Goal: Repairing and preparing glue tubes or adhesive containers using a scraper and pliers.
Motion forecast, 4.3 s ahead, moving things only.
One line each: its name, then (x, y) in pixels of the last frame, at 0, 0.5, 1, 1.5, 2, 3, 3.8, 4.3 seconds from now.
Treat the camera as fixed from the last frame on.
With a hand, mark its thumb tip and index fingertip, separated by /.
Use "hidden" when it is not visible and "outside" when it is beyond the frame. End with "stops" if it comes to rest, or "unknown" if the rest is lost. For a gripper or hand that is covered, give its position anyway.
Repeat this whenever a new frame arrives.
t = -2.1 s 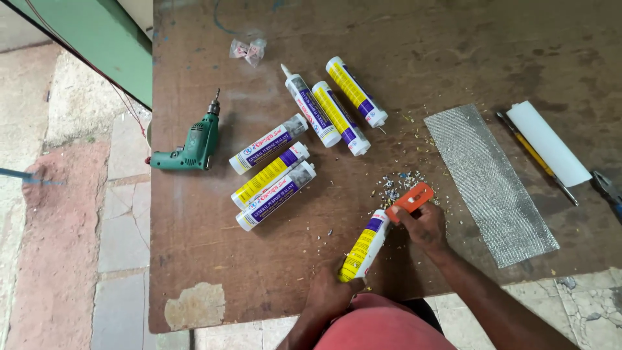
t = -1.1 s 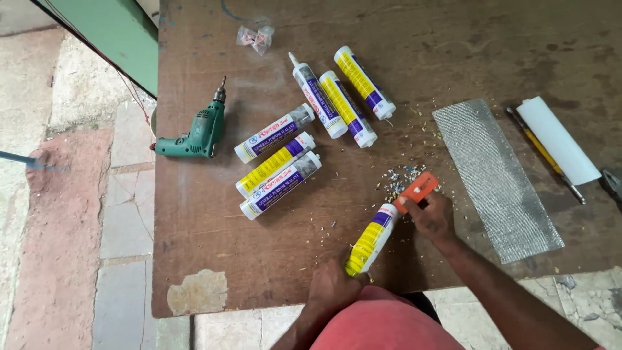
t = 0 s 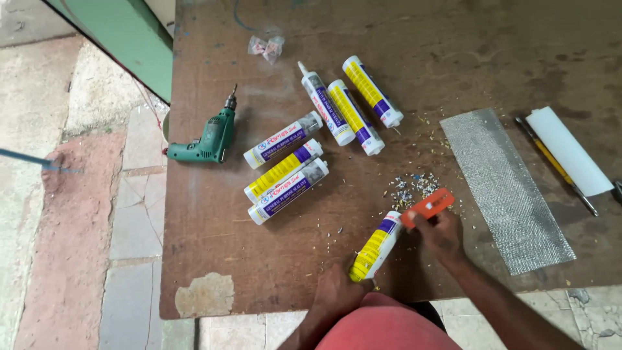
orange scraper: (428, 208) (415, 219) (399, 228) (398, 226) (416, 214) (418, 206) (420, 207) (402, 224)
right hand: (411, 216)/(410, 215) (398, 229)/(396, 230) (390, 234)/(390, 231) (391, 231)/(391, 228) (400, 223)/(401, 222) (402, 215)/(401, 216) (404, 216)/(402, 220) (392, 232)/(391, 231)

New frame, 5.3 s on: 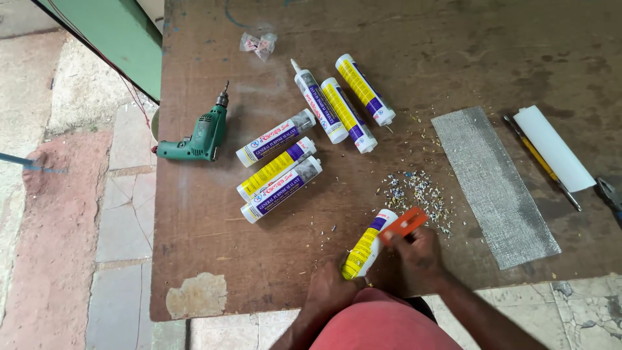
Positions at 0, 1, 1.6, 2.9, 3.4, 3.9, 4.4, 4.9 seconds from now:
orange scraper: (402, 226) (414, 215) (398, 232) (409, 213) (395, 236) (412, 214) (416, 198) (407, 212)
left hand: (362, 280)/(347, 255) (364, 282)/(347, 259) (364, 278)/(348, 263) stops
right hand: (389, 233)/(389, 233) (399, 222)/(397, 224) (386, 241)/(383, 242) (396, 221)/(395, 221) (383, 244)/(382, 243) (396, 224)/(394, 227) (403, 206)/(403, 207) (393, 219)/(392, 220)

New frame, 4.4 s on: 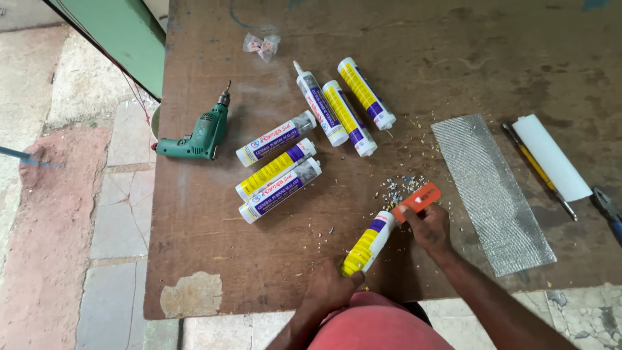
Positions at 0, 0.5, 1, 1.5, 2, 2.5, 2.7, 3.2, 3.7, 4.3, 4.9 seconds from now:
yellow, purple and white sealant tube: (366, 248) (366, 249) (366, 250) (366, 251) (364, 241) (338, 234) (338, 234) (338, 234) (345, 229) (351, 230) (367, 248)
orange scraper: (416, 202) (407, 216) (411, 215) (415, 208) (433, 204) (408, 211) (405, 218) (404, 237) (431, 234) (429, 232) (398, 225)
left hand: (361, 275)/(349, 265) (360, 275)/(348, 268) (361, 276)/(349, 270) (361, 278)/(347, 268) (356, 270)/(340, 241) (364, 245)/(356, 227) (380, 242)/(378, 240) (351, 220)/(349, 232) (336, 257)/(322, 229) (348, 256)/(327, 226) (363, 277)/(343, 241)
right hand: (403, 210)/(403, 211) (393, 222)/(392, 223) (396, 223)/(394, 224) (399, 216)/(397, 217) (415, 210)/(415, 209) (405, 215)/(397, 218) (398, 223)/(390, 226) (395, 244)/(392, 246) (419, 241)/(420, 237) (417, 240)/(415, 230) (385, 233)/(387, 227)

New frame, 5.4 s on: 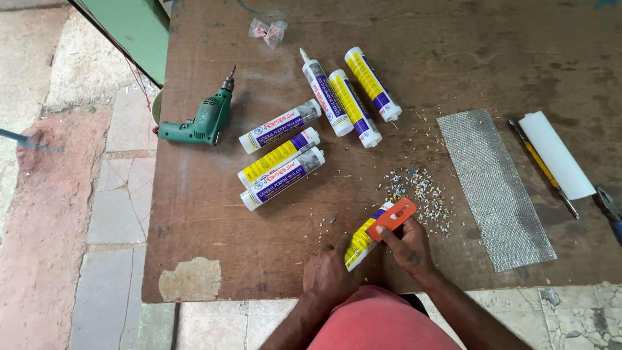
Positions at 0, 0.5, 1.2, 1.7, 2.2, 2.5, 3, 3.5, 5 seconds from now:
orange scraper: (392, 220) (388, 220) (400, 214) (398, 211) (393, 217) (419, 195) (412, 203) (400, 211) (414, 203)
right hand: (380, 228)/(382, 217) (378, 229)/(380, 222) (390, 221)/(393, 216) (389, 219)/(390, 214) (388, 221)/(390, 215) (405, 205)/(406, 203) (397, 212)/(398, 208) (391, 218)/(393, 214) (399, 211)/(401, 208)

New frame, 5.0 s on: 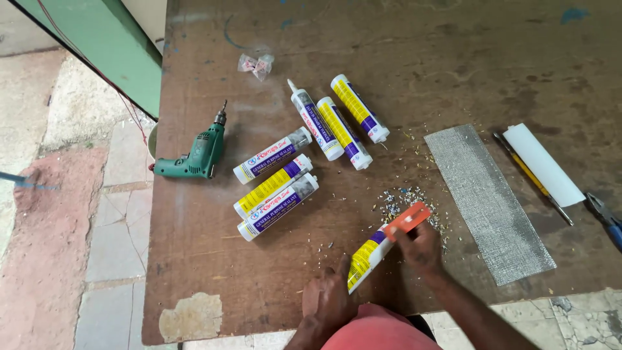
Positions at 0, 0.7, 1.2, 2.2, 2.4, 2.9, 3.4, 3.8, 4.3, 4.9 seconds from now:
orange scraper: (407, 221) (390, 233) (393, 232) (414, 219) (395, 237) (411, 221) (419, 212) (420, 217) (415, 217) (392, 238)
right hand: (393, 230)/(395, 227) (385, 238)/(387, 234) (386, 235)/(387, 232) (397, 229)/(400, 226) (388, 241)/(390, 237) (395, 230)/(396, 225) (403, 223)/(403, 221) (402, 228)/(402, 225) (402, 227)/(402, 224) (387, 241)/(388, 239)

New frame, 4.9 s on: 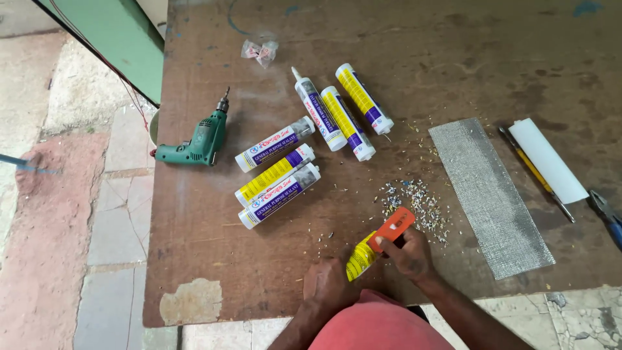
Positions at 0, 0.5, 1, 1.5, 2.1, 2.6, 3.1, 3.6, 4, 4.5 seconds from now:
orange scraper: (392, 229) (426, 216) (425, 229) (418, 218) (420, 212) (409, 220) (412, 220) (397, 232) stops
right hand: (386, 233)/(388, 231) (418, 216)/(417, 217) (415, 230)/(411, 230) (402, 223)/(400, 223) (402, 220)/(400, 220) (397, 226)/(395, 225) (397, 226)/(395, 225) (390, 232)/(388, 230) stops

